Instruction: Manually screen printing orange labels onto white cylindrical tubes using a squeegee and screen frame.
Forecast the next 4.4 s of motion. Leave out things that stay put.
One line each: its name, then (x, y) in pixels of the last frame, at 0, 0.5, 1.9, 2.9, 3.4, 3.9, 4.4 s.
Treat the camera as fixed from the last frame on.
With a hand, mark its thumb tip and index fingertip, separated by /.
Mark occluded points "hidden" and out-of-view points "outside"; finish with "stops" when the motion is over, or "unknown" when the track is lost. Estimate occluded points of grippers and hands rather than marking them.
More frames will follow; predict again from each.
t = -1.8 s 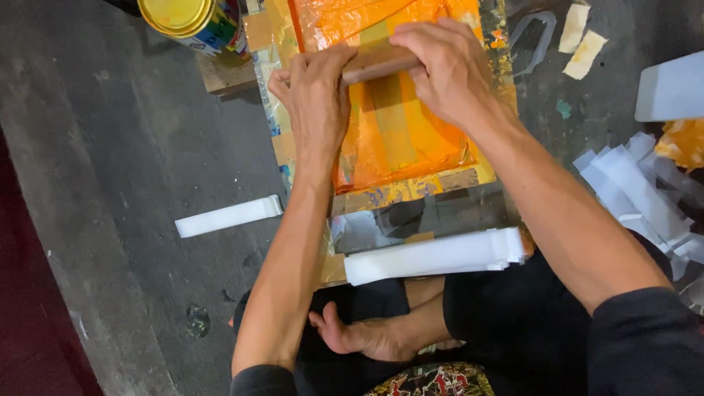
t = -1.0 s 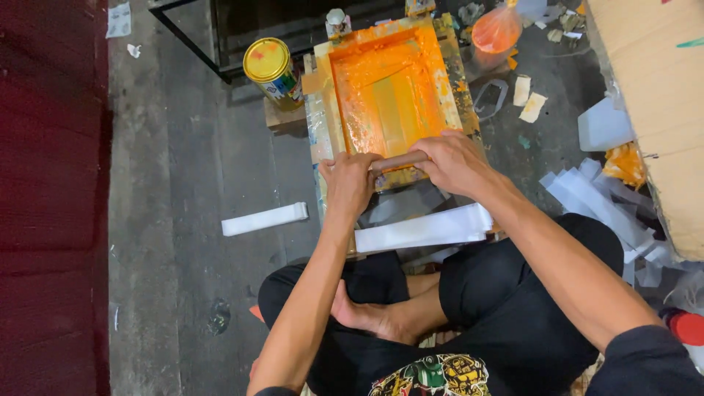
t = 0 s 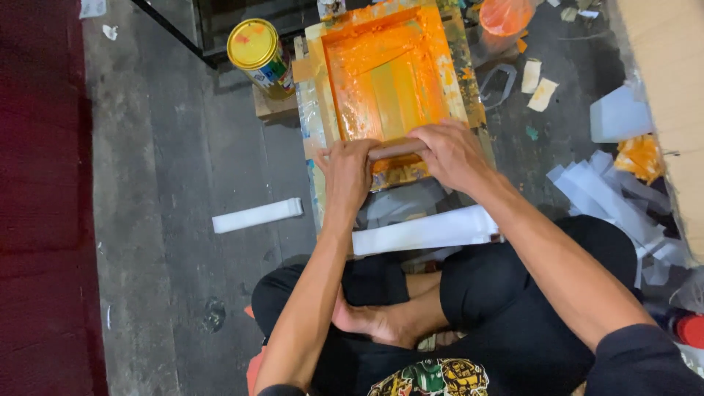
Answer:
wooden squeegee: (396, 150) (379, 61) (407, 189) (377, 71) (392, 110) (410, 187) (413, 204)
left hand: (367, 154)/(380, 142) (351, 75)/(359, 55) (382, 192)/(392, 185) (349, 83)/(357, 63) (362, 121)/(373, 103) (381, 191)/(392, 178) (382, 205)/(394, 194)
right hand: (423, 142)/(411, 136) (413, 64)/(392, 44) (432, 184)/(428, 186) (411, 74)/(389, 55) (424, 113)/(402, 100) (437, 183)/(432, 184) (439, 198)/(434, 202)

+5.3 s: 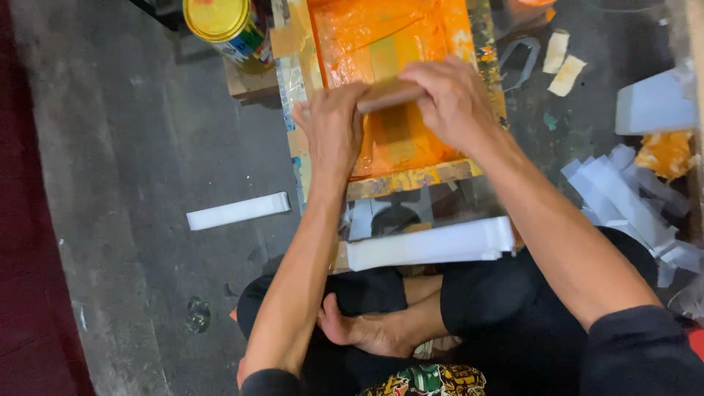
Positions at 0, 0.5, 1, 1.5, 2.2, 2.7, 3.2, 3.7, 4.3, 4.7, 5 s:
wooden squeegee: (389, 95) (386, 55) (401, 162) (414, 197) (480, 133) (495, 115) stops
wooden screen frame with orange ink: (391, 68) (391, 68) (391, 68) (391, 68) (391, 68) (400, 81) (404, 56) (408, 61) (403, 87) (411, 81) (411, 81)
translucent white strip: hidden hidden hidden hidden hidden hidden (415, 179) (398, 186) (462, 234) (384, 230) (280, 223)
left hand: (357, 108)/(366, 89) (354, 64)/(361, 41) (371, 167)/(384, 153) (381, 204)/(394, 195) (394, 228)/(344, 175) (368, 214)/(329, 180) (353, 183)/(275, 151) (351, 181)/(279, 146) (370, 210)/(315, 175) (317, 196)/(300, 167) (270, 224)/(269, 223)
right hand: (422, 90)/(401, 82) (420, 53)/(399, 34) (433, 157)/(415, 152) (440, 202)/(439, 206) (469, 155)/(492, 161) (485, 223)/(491, 212) (427, 222)/(423, 195) (431, 223)/(421, 206) (517, 250)/(486, 221) (409, 215)/(383, 200) (309, 210)/(284, 188)

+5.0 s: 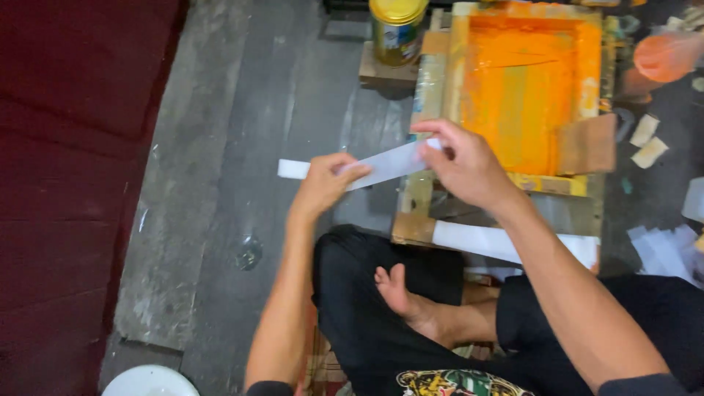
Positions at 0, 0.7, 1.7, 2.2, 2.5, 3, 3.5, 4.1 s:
translucent white strip: (387, 164) (327, 149) (334, 164) hidden hidden hidden hidden hidden
left hand: (365, 170)/(362, 170) (312, 163)/(310, 158) (363, 175)/(357, 164) (476, 262)/(473, 231) (472, 258)/(468, 229) (479, 263)/(475, 232) (486, 253)/(485, 230) (462, 222)/(464, 218)
right hand: (425, 155)/(413, 131) (355, 140)/(351, 137) (397, 185)/(397, 179) (494, 249)/(497, 235) (491, 249)/(494, 237) (494, 251)/(493, 239) (500, 246)/(505, 247) (562, 243)/(566, 225)

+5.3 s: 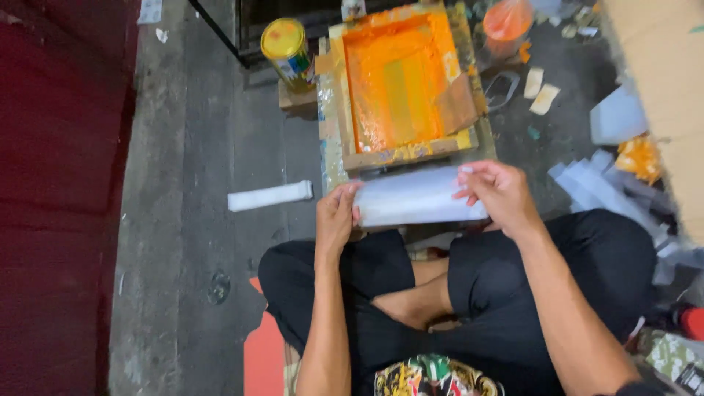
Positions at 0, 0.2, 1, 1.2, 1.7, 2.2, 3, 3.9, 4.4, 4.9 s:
wooden screen frame with orange ink: (400, 86) (400, 86) (403, 80) (410, 63) (411, 58) (408, 47) (411, 56) (407, 87) (406, 94) (406, 94)
translucent white strip: (409, 184) (410, 183) (438, 159) (430, 146) (418, 142) (410, 133) (412, 140) hidden hidden hidden
thick stack of white strips: (421, 208) (421, 208) (421, 208) (421, 208) (421, 208) (421, 208) (421, 208) (422, 206) (428, 179) (430, 203)
left hand: (350, 187)/(363, 187) (351, 186)/(361, 188) (352, 156)/(338, 144) (350, 131)/(338, 119) (345, 112)/(331, 103) (342, 105)/(329, 96) (346, 114)/(332, 104) (361, 170)/(350, 160) (386, 176)/(385, 163) (404, 225)/(396, 192)
right hand: (461, 177)/(460, 169) (467, 179)/(467, 168) (456, 175)/(456, 159) (442, 173)/(450, 154) (426, 188)/(421, 175) (416, 185)/(408, 172) (419, 187)/(411, 174) (431, 220)/(432, 188) (439, 199)/(442, 166) (457, 219)/(455, 186)

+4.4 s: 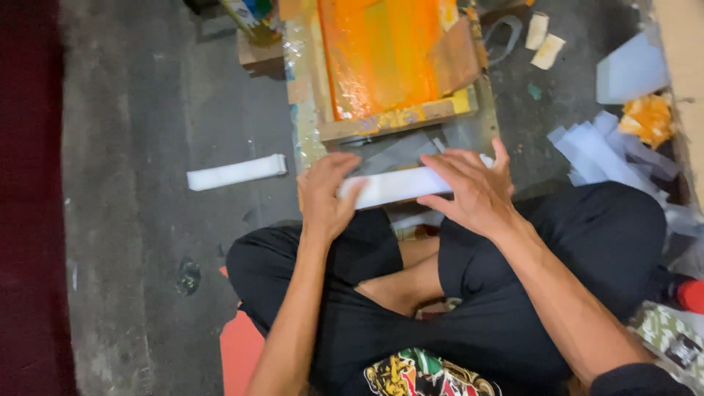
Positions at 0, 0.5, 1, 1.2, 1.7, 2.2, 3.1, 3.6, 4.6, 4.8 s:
wooden squeegee: (454, 57) (454, 57) (454, 57) (454, 57) (454, 57) (454, 57) (454, 57) (454, 57) (366, 52) (374, 106)
thick stack of white strips: (411, 183) (416, 213) (416, 229) (411, 226) (403, 210) (405, 216) (406, 213) (410, 224) stops
left hand: (359, 179)/(357, 160) (385, 230)/(373, 193) (363, 235)/(368, 203) (364, 234)/(365, 221) (351, 221)/(356, 205) (365, 237)/(352, 217) (377, 232)/(367, 201) (331, 183)/(323, 165) (340, 74)/(350, 53) (347, 122)/(357, 100)
right hand: (423, 196)/(426, 156) (444, 217)/(442, 179) (457, 225)/(445, 201) (451, 221)/(450, 206) (446, 209)/(436, 184) (445, 231)/(449, 203) (435, 221)/(430, 184) (471, 142)/(489, 115) (380, 64)/(374, 44) (389, 113)/(383, 94)

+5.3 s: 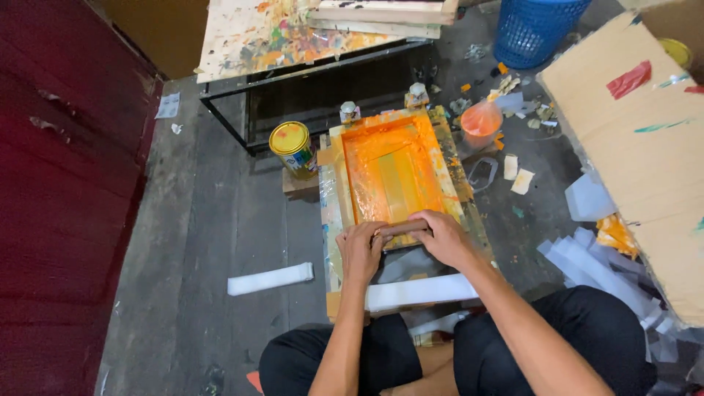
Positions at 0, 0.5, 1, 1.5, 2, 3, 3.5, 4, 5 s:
wooden squeegee: (403, 229) (401, 232) (395, 211) (382, 153) (396, 220) (400, 236) (378, 160) (382, 166) (399, 239)
left hand: (381, 237)/(388, 225) (381, 243)/(387, 229) (373, 220)/(381, 210) (362, 167)/(370, 156) (376, 234)/(383, 220) (378, 249)/(384, 235) (360, 179)/(368, 165) (363, 183)/(371, 170) (382, 246)/(382, 236)
right hand: (413, 234)/(410, 220) (414, 237)/(410, 222) (414, 217)/(403, 205) (399, 164)/(389, 152) (417, 226)/(407, 216) (417, 241)/(408, 227) (396, 172)/(390, 160) (401, 177)/(392, 166) (411, 245)/(409, 229)

